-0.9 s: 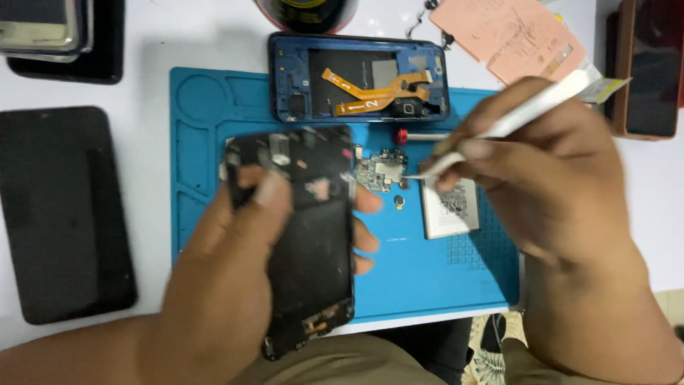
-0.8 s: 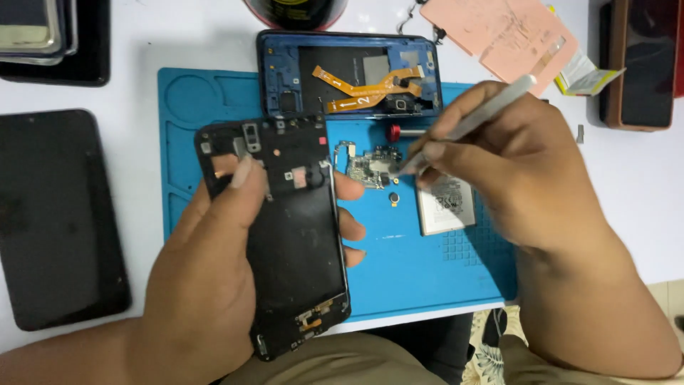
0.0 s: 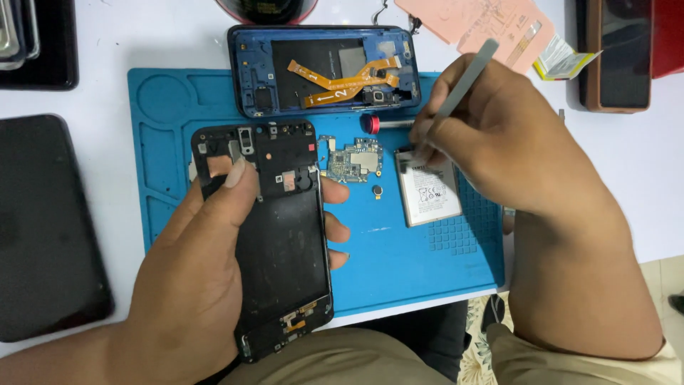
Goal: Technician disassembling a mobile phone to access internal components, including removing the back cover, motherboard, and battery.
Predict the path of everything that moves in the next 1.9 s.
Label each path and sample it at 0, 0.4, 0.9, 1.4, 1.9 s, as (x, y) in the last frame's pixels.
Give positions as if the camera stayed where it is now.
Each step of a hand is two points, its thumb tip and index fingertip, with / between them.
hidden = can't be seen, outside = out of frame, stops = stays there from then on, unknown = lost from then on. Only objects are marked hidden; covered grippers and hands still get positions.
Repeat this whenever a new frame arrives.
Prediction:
black phone frame with exposed internals: (273, 237) (275, 237) (282, 254) (253, 231) (250, 226)
silver metal tweezers: (453, 99) (447, 93) (493, 71) (486, 103) (459, 134)
left hand: (248, 166)/(307, 163) (248, 161)/(306, 158) (210, 162)/(342, 186) (126, 139)/(300, 133) (120, 138)/(297, 128)
right hand: (432, 116)/(437, 109) (416, 123)/(435, 99) (464, 86)/(460, 73) (438, 125)/(418, 111) (401, 164)/(401, 142)

